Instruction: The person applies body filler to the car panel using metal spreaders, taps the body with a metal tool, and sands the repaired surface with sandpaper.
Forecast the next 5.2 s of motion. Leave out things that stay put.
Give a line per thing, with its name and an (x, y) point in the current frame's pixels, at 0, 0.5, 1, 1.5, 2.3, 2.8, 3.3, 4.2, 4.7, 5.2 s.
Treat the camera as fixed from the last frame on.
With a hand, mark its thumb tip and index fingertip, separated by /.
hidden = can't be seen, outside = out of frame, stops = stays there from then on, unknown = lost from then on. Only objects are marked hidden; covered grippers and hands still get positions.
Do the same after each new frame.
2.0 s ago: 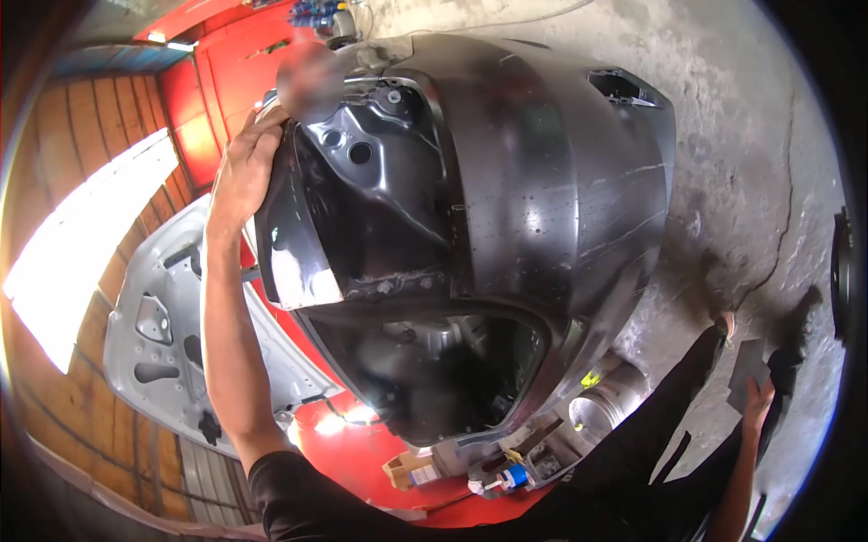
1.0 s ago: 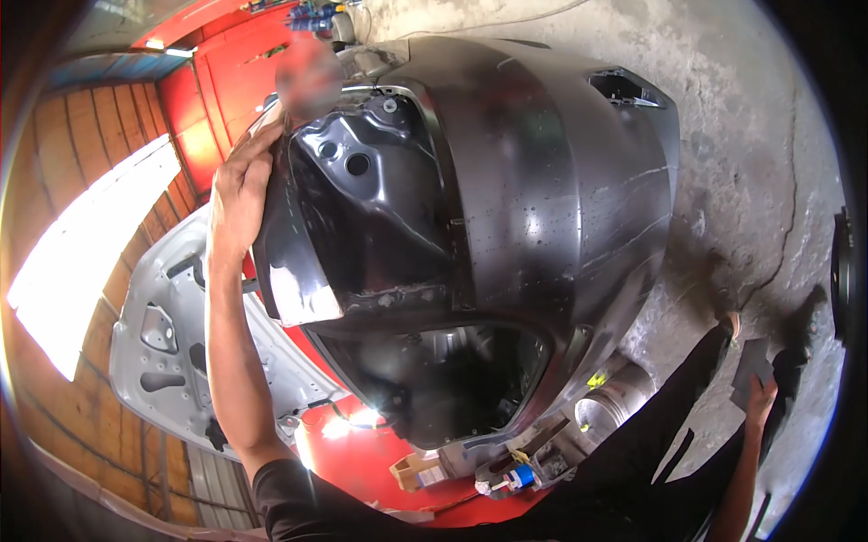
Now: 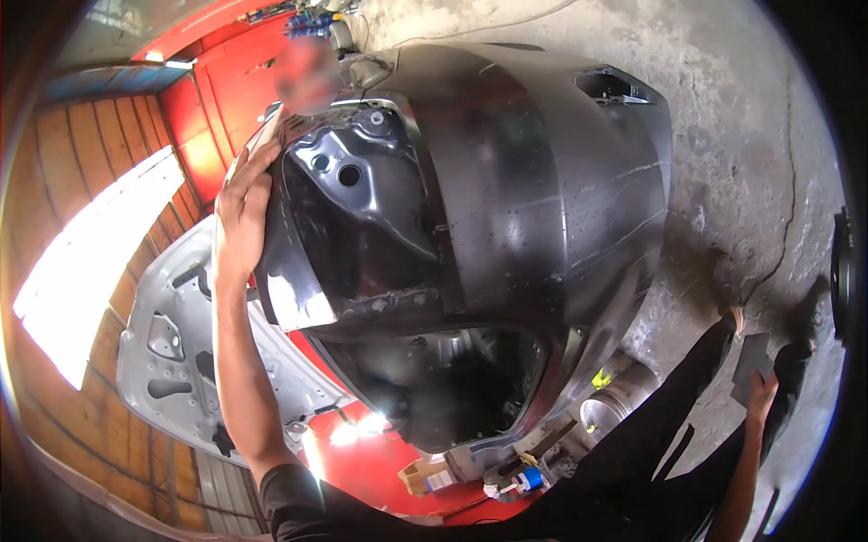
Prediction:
flat metal spreader: (751, 364) (754, 366) (754, 370) (764, 375) (745, 207) (801, 132) (759, 98) (421, 347) (517, 523) outside
flat metal spreader: (754, 378) (757, 380) (756, 382) (766, 386) (762, 245) hidden (792, 121) (405, 334) (487, 506) outside
left hand: (260, 180)/(274, 150) (263, 152)/(283, 142) (252, 148)/(282, 147) (239, 191)/(241, 165) (242, 197)/(246, 174) (267, 151)/(274, 130) (275, 207)/(287, 169) (434, 358)/(475, 352) (509, 528)/(516, 516) outside
right hand: (759, 372)/(770, 359) (761, 372)/(768, 360) (762, 375)/(767, 363) (771, 382)/(775, 372) (759, 235)/(764, 230) unknown

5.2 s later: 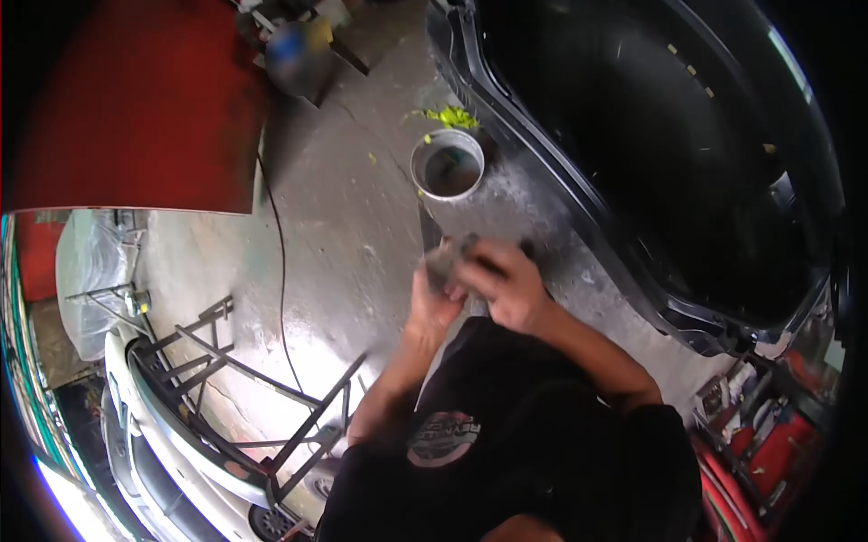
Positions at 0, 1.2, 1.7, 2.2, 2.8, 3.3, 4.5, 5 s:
flat metal spreader: (433, 251) (312, 118) (297, 112) (298, 119) (468, 119) (766, 241) (816, 338) (819, 328)
flat metal spreader: (452, 262) (316, 114) (302, 108) (302, 121) (454, 124) (742, 240) (813, 339) (815, 328)
T-shaped metal rod tool: hidden (308, 33) (309, 24) (352, 70) (500, 336) (591, 440) (756, 367) (755, 353)
left hand: (423, 252)/(449, 245) (304, 118)/(310, 122) (290, 112)/(296, 115) (292, 114)/(297, 116) (451, 118)/(467, 103) (743, 233)/(757, 220) (808, 339)/(816, 339) (810, 330)/(817, 327)
right hand: (479, 284)/(461, 267) (327, 53)/(332, 52) (314, 33)/(316, 37) (348, 89)/(355, 94) (442, 329)/(462, 332) (547, 419)/(554, 415) (729, 388)/(738, 387) (728, 379)/(738, 379)

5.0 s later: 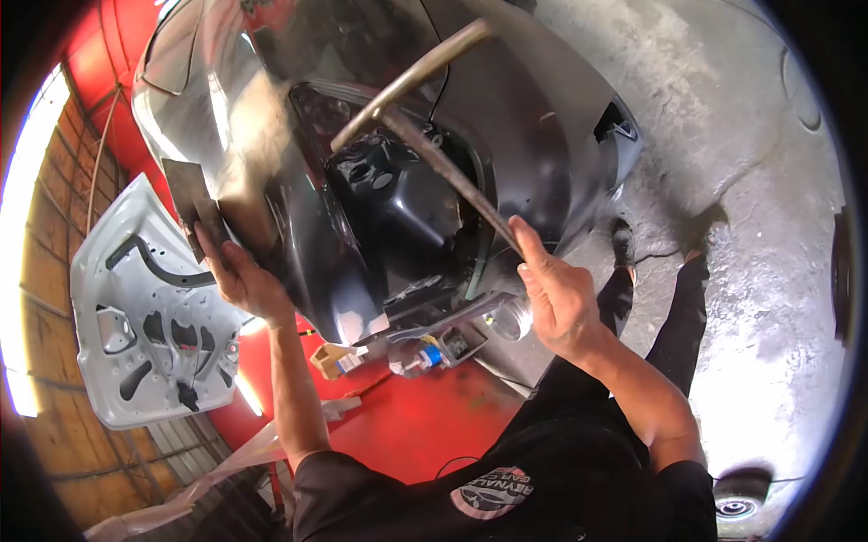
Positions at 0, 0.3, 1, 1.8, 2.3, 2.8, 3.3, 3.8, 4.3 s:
T-shaped metal rod tool: (434, 157) (424, 164) (441, 166) (430, 174) (526, 148) (634, 132) (602, 127) (583, 148) (565, 152)
left hand: (225, 243)/(199, 225) (225, 243)/(202, 225) (223, 244)/(199, 224) (221, 245)/(199, 228) (221, 244)/(204, 227) (222, 247)/(204, 230) (222, 248)/(209, 231) (226, 249)/(220, 235) (223, 249)/(217, 233)
right hand: (525, 268)/(521, 219) (508, 268)/(499, 219) (519, 265)/(515, 219) (497, 267)/(494, 222) (510, 270)/(515, 226) (537, 270)/(552, 228) (530, 267)/(542, 226) (531, 271)/(544, 233) (520, 271)/(533, 230)

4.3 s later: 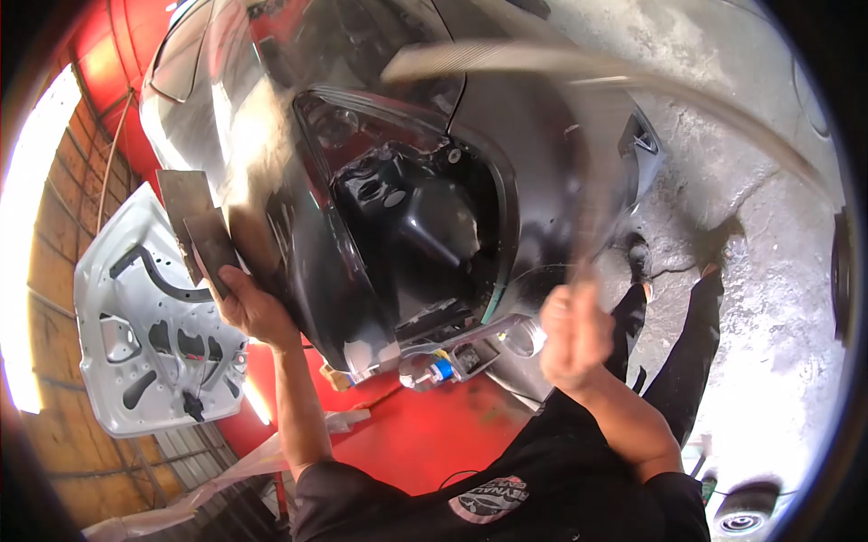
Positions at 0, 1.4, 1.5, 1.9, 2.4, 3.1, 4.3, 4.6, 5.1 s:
flat metal spreader: (184, 203) (185, 203) (184, 204) (187, 202) (186, 201) (189, 198) (189, 204) (189, 207) (186, 223)
T-shaped metal rod tool: (593, 169) (603, 198) (443, 221) (548, 198) (604, 200) (433, 213) (432, 217) (494, 204) (506, 204)
left hand: (225, 268)/(218, 250) (222, 267)/(229, 251) (221, 271)/(239, 266) (218, 268)/(237, 255) (219, 267)/(232, 250) (219, 265)/(241, 261) (220, 270)/(238, 255) (216, 271)/(243, 267) (213, 275)/(241, 275)
right hand: (543, 300)/(558, 257) (535, 312)/(550, 274) (493, 307)/(491, 268) (511, 311)/(522, 274) (520, 314)/(539, 280) (484, 307)/(493, 268) (473, 312)/(479, 274) (494, 310)/(508, 273) (507, 312)/(521, 272)

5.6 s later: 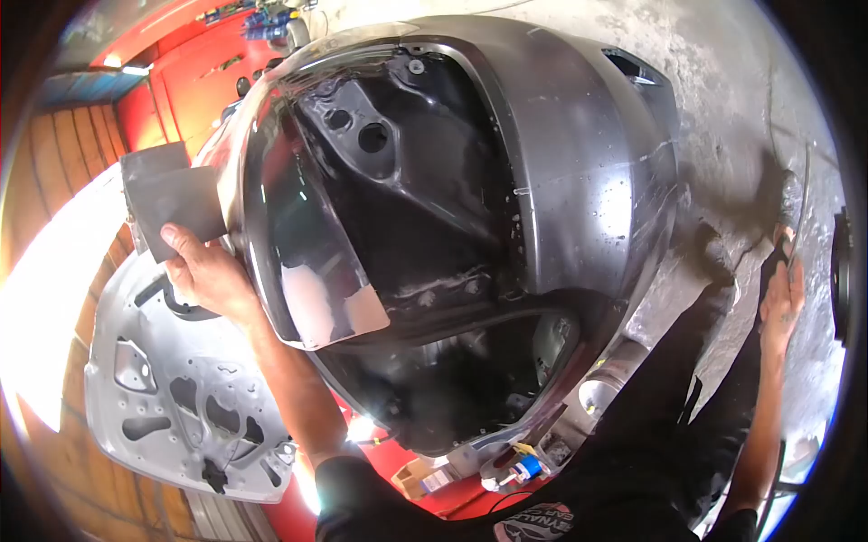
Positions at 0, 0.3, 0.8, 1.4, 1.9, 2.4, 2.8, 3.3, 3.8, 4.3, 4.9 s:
flat metal spreader: (153, 176) (155, 175) (144, 183) (101, 260) (631, 438) (603, 523) (596, 526) (601, 535) (570, 519) (543, 505) (505, 502)
flat metal spreader: (180, 210) (175, 212) (173, 216) (123, 278) (465, 513) (567, 526) (598, 526) (602, 536) (570, 520) (542, 502) (497, 495)
T-shaped metal rod tool: (788, 224) (778, 275) (772, 278) hidden (815, 333) (564, 524) (539, 518) (507, 502) (509, 479) (515, 464) (480, 491)
left hand: (164, 229)/(190, 231) (165, 231)/(186, 234) (159, 236)/(203, 247) (133, 309)/(123, 290) (633, 473)/(625, 453) (605, 528)/(604, 521) (595, 531)/(601, 526) (598, 536)/(603, 533) (567, 518)/(571, 515) (541, 508)/(546, 505) (502, 504)/(505, 500)
right hand: (784, 267)/(787, 245) (761, 325)/(765, 313) (761, 325)/(761, 316) unknown

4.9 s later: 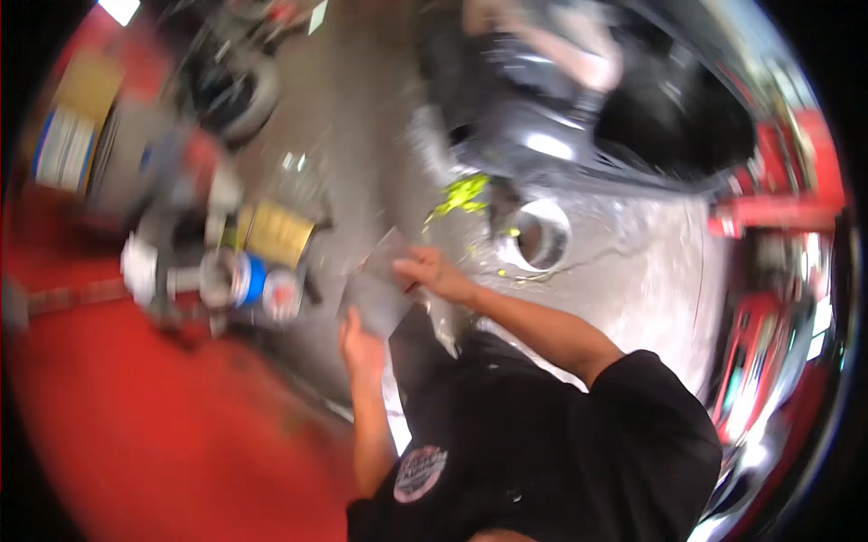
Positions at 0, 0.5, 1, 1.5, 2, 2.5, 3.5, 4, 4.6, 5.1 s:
flat metal spreader: (372, 304) (560, 305) (640, 291) (672, 321) (698, 322) (688, 374) (694, 382) (688, 370) (684, 379) (696, 386)
flat metal spreader: (392, 260) (603, 305) (698, 355) (689, 353) (678, 379) (700, 408) (656, 400) (688, 396) (691, 395) (687, 430)
left hand: (350, 309)/(357, 298) (569, 297)/(556, 283) (651, 282)/(648, 278) (682, 324)/(679, 315) (702, 336)/(699, 326) (698, 370)/(697, 364) (700, 380)/(701, 374) (683, 371)/(691, 371) (689, 382)/(689, 378) (703, 386)/(699, 378)
right hand: (400, 268)/(398, 267) (601, 321)/(600, 301) (699, 361)/(705, 346) (689, 359)/(699, 349) (683, 387)/(682, 379) (697, 414)/(702, 408) (665, 405)/(660, 399) (671, 412)/(678, 408) (682, 434)/(686, 432) (682, 434)/(685, 431)

